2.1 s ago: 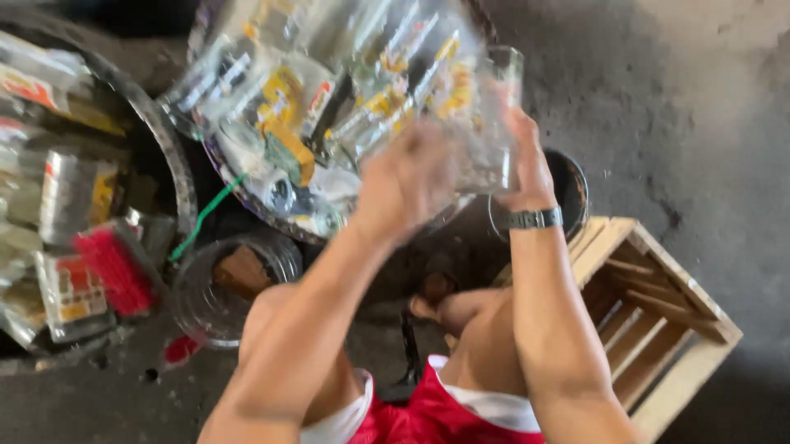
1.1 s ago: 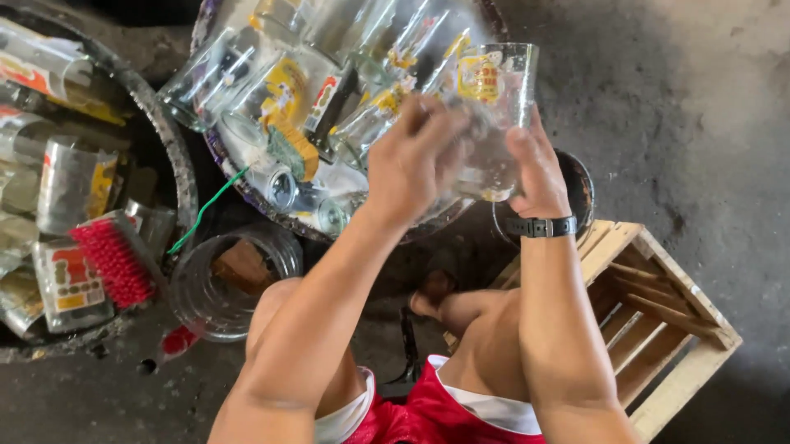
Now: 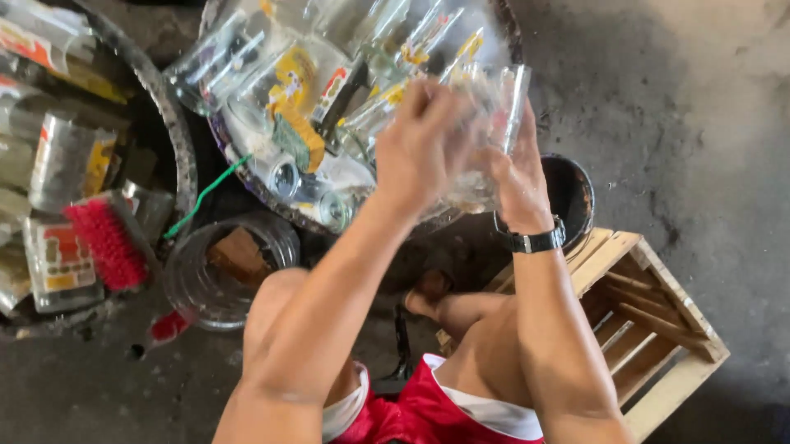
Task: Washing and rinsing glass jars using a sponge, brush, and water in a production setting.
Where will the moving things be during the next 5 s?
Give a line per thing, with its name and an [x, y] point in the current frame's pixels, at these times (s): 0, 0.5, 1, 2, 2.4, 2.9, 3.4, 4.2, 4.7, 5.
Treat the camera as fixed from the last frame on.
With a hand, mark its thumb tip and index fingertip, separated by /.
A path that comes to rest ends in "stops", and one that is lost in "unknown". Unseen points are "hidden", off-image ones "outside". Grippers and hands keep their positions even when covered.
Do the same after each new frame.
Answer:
clear glass jar: [486, 136] [497, 125] [504, 124] [503, 145] [529, 126] [510, 128] [507, 128] [505, 115] [539, 131] [529, 142]
steel wool scrubber: [472, 105] [480, 131] [470, 114] [506, 124] [513, 178] [504, 154] [497, 133] [449, 96] [472, 121] [483, 133]
left hand: [465, 112]/[467, 120] [479, 142]/[474, 141] [468, 127]/[467, 119] [491, 127]/[494, 117] [502, 183]/[505, 180] [494, 169]/[504, 162] [489, 155]/[494, 138] [456, 108]/[453, 82] [439, 158]/[441, 153] [442, 147]/[437, 144]
right hand: [486, 147]/[511, 81] [497, 147]/[520, 84] [494, 135]/[525, 74] [515, 143]/[488, 123] [561, 113]/[519, 94] [552, 96]/[497, 90] [549, 151]/[535, 84] [544, 112]/[489, 89] [577, 124]/[535, 106] [562, 134]/[516, 123]

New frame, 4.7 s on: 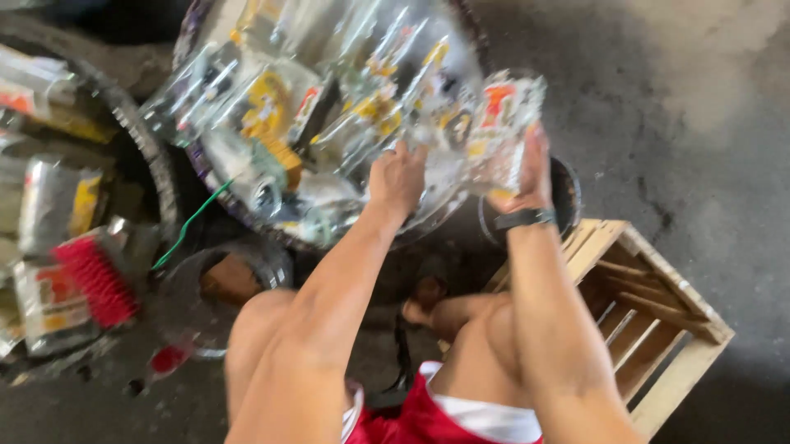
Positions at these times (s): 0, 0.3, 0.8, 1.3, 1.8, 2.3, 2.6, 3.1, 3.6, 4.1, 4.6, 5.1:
clear glass jar: [502, 133] [496, 145] [510, 146] [488, 133] [482, 136] [464, 128] [468, 118] [460, 130] [464, 127] [465, 126] [466, 143] [476, 132]
steel wool scrubber: [430, 131] [444, 142] [464, 156] [404, 145] [472, 167] [442, 99] [432, 112] [433, 121] [449, 138] [450, 127] [440, 104] [469, 139]
left hand: [415, 168]/[417, 163] [417, 158]/[413, 155] [463, 160]/[468, 133] [408, 159]/[407, 141] [457, 127]/[465, 119] [437, 118]/[437, 110] [438, 127]/[441, 99] [438, 131]/[449, 111] [436, 124]/[438, 131] [443, 150]/[454, 120] [446, 123]/[452, 90] [456, 146]/[461, 124]
right hand: [536, 123]/[496, 110] [526, 134]/[483, 128] [555, 134]/[492, 115] [519, 133]/[484, 130] [488, 117]/[491, 95] [482, 125]/[486, 88] [502, 121]/[468, 92] [487, 137]/[490, 104] [478, 126]/[474, 85] [482, 115]/[458, 93] [481, 124]/[460, 104] [471, 102]/[469, 112]

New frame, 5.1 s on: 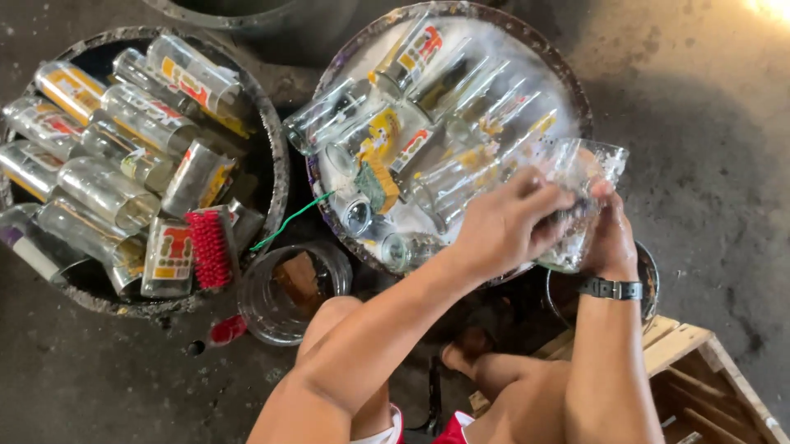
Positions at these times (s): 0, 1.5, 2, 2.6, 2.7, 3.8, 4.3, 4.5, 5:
clear glass jar: [575, 201] [582, 214] [593, 196] [595, 197] [594, 196] [628, 185] [617, 181] stops
steel wool scrubber: [573, 207] [540, 187] [583, 203] [576, 196] [594, 222] [572, 209] [548, 213] [507, 173] hidden
left hand: [557, 210]/[568, 192] [548, 219]/[555, 197] [576, 217]/[592, 204] [565, 215]/[587, 212] [568, 222]/[595, 224] [570, 215]/[578, 204] [539, 226]/[545, 216] [515, 181]/[511, 165] [525, 197]/[517, 176]
right hand: [579, 174]/[570, 180] [623, 188]/[583, 155] [645, 183]/[585, 159] [634, 180]/[578, 165] [638, 180]/[582, 165] [623, 182]/[653, 183] [664, 177]/[635, 173] [670, 180]/[637, 174] [654, 187]/[600, 156]

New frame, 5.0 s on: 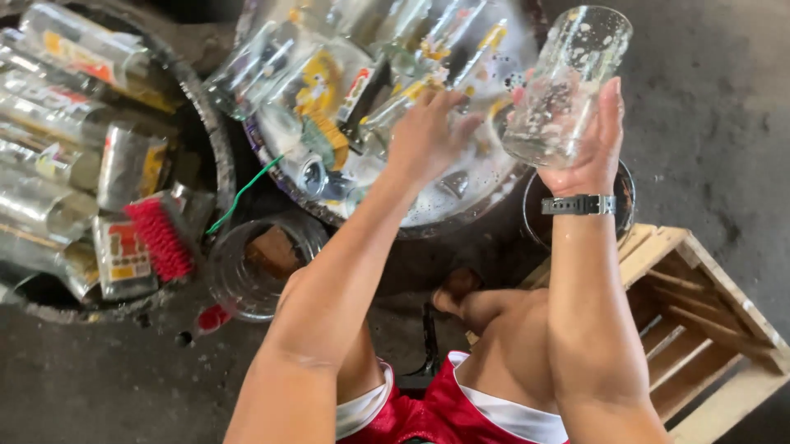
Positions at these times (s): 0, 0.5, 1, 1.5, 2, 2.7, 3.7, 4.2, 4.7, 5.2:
clear glass jar: [567, 86] [532, 59] [566, 121] [647, 130] [578, 124] [546, 121] [542, 101] [586, 96] [574, 98] [554, 100]
yellow and green sponge: [325, 141] [325, 141] [325, 141] [325, 141] [325, 141] [325, 141] [325, 141] [325, 141] [330, 135] [551, 102]
left hand: [477, 122]/[468, 101] [545, 135]/[502, 39] [464, 153]/[472, 121] [445, 208]/[442, 206] [511, 134]/[515, 164] [424, 204]/[413, 206] [551, 109]/[554, 99] [287, 160]/[285, 169] [326, 140]/[327, 133] [556, 118]/[553, 52]
right hand: [608, 82]/[552, 59] [540, 109]/[521, 102] [619, 93]/[560, 80] [710, 109]/[689, 95] [617, 97]/[616, 88] [587, 106]/[576, 123] [508, 100]/[568, 81] [659, 91]/[625, 56] [640, 72]/[579, 65] [568, 74]/[558, 59]

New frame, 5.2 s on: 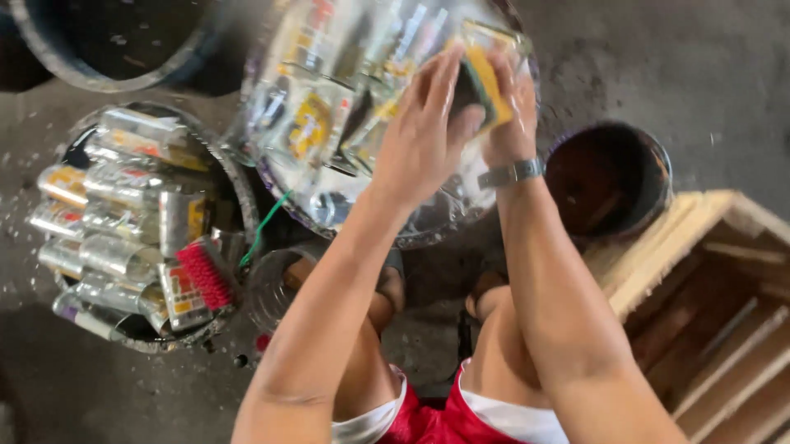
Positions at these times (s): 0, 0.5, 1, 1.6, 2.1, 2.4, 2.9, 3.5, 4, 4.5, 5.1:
clear glass jar: [488, 86] [542, 84] [556, 58] [502, 75] [500, 79] [473, 93] [470, 92] [459, 109] [462, 111] [469, 95] [464, 102]
yellow and green sponge: [480, 89] [437, 205] [455, 171] [501, 85] [484, 117] [468, 53] [460, 92] [463, 61] [467, 87] [465, 120] [437, 67]
left hand: [472, 105]/[449, 45] [432, 197]/[432, 177] [426, 201]/[423, 204] [516, 106]/[502, 27] [459, 131]/[487, 92] [460, 73]/[469, 34] [452, 101]/[461, 71] [449, 83]/[456, 60] [448, 105]/[458, 79] [429, 138]/[453, 116] [430, 101]/[436, 63]
right hand: [487, 59]/[483, 45] [596, 36]/[580, 25] [603, 32]/[565, 42] [520, 43]/[488, 36] [540, 40]/[498, 30] [513, 46]/[491, 40] [501, 56]/[465, 48] [489, 72]/[469, 61] [491, 70]/[457, 62] [504, 62]/[467, 59] [493, 68]/[451, 82]

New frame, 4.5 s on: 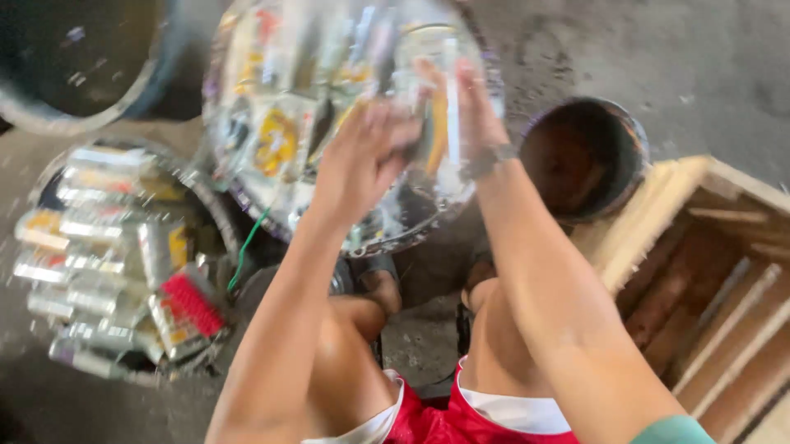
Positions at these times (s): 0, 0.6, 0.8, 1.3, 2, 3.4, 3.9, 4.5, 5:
clear glass jar: [430, 101] [427, 108] [436, 97] [433, 99] [455, 78] [449, 81] [429, 73] [440, 72] [414, 76]
yellow and green sponge: [426, 130] [391, 79] [418, 101] [397, 70] [375, 157] [401, 212] stops
bottle brush with green handle: hidden hidden hidden hidden hidden [221, 233] [345, 198] [398, 150] [395, 120]
left hand: [393, 151]/[411, 129] [391, 113]/[389, 76] [414, 130]/[403, 93] [404, 107]/[387, 69] [377, 159]/[379, 141] [196, 280]/[214, 264] [299, 252]/[302, 245] [348, 227]/[358, 216] [366, 207]/[369, 195]
right hand: [459, 66]/[423, 65] [450, 72]/[412, 89] [463, 65]/[456, 56] [451, 63]/[424, 62] [480, 85]/[451, 53] [482, 52]/[456, 53] [473, 50]/[486, 40] [491, 31]/[501, 16] [445, 38]/[433, 34]

